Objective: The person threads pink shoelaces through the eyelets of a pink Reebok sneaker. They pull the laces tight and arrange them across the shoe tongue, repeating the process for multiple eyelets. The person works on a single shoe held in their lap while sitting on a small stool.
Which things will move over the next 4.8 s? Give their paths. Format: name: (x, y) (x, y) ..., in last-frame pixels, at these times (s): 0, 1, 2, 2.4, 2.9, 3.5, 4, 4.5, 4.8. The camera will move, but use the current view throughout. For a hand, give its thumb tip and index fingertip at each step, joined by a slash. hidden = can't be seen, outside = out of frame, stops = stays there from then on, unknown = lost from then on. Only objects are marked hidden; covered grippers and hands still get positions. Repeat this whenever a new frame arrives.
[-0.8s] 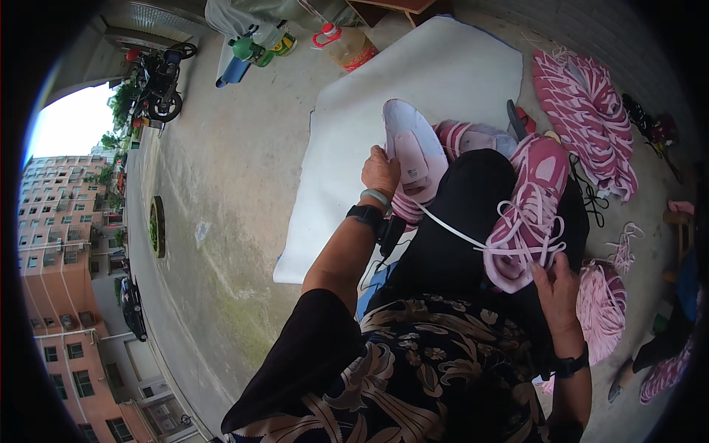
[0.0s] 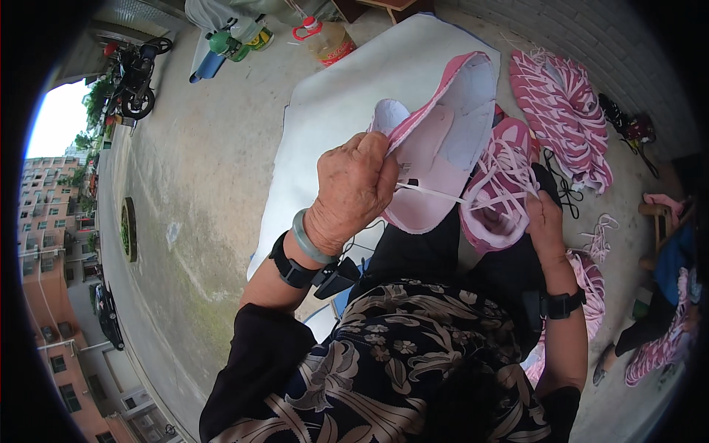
pink Reebok sneaker upper: (438, 138) (471, 163) (499, 172) (502, 188) stops
laced pink sneaker upper: (501, 186) (509, 198) hidden hidden hidden hidden hidden hidden hidden
pink shoelace: hidden hidden hidden hidden hidden (567, 267) (603, 262) (602, 249) (572, 260)
left hand: (390, 148)/(377, 155) (440, 226)/(436, 213) (498, 261)/(506, 245) (489, 210)/(495, 180) (493, 222)/(502, 190) (467, 166)/(465, 162) (590, 182)/(579, 194) (495, 151)/(490, 158) (542, 201)/(534, 202)
right hand: (530, 194)/(532, 200) (557, 234)/(550, 236) (524, 221)/(538, 198) (529, 225)/(531, 206) (517, 241)/(526, 218) (559, 266)/(562, 260) (568, 228)/(573, 227) (632, 291)/(631, 288) (548, 205)/(545, 207)

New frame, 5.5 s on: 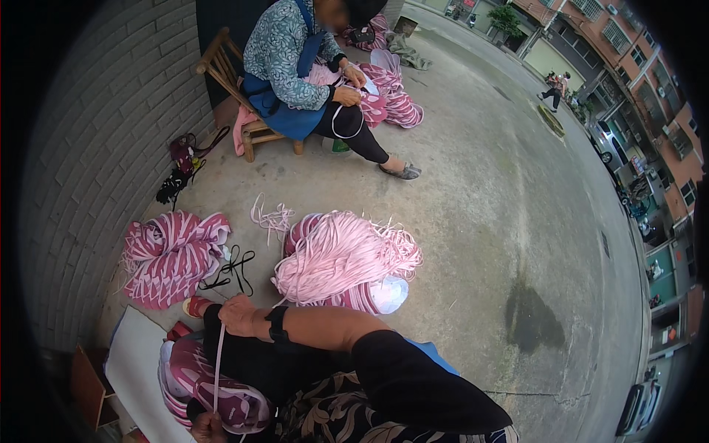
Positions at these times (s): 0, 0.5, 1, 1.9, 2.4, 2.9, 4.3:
pink Reebok sneaker upper: (219, 390) (219, 390) (219, 390) (217, 391) (216, 393) (211, 386) (214, 404)
pink shoelace: (219, 349) (207, 370) (216, 402) (203, 382) (205, 384) (236, 340) (206, 390)
left hand: (210, 421)/(211, 420) (214, 396)/(211, 395) (221, 405)/(218, 408) (209, 396)/(204, 401) (210, 398)/(203, 402) (216, 406)/(214, 407) (217, 400)/(203, 394)
right hand: (219, 329)/(222, 329) (200, 393)/(198, 389) (216, 401)/(215, 400) (206, 375)/(207, 375) (207, 377)/(209, 376) (213, 389)/(214, 390) (205, 382)/(199, 381)

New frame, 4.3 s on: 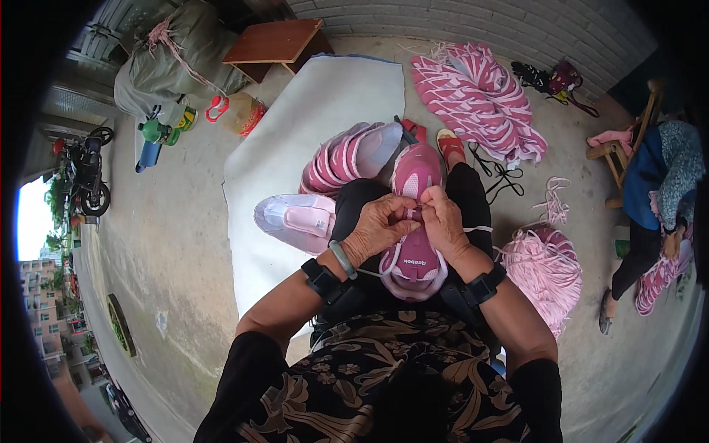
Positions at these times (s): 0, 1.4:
left hand: (417, 226)/(416, 207) (313, 189)/(324, 177)
right hand: (428, 205)/(426, 196) (608, 207)/(604, 194)

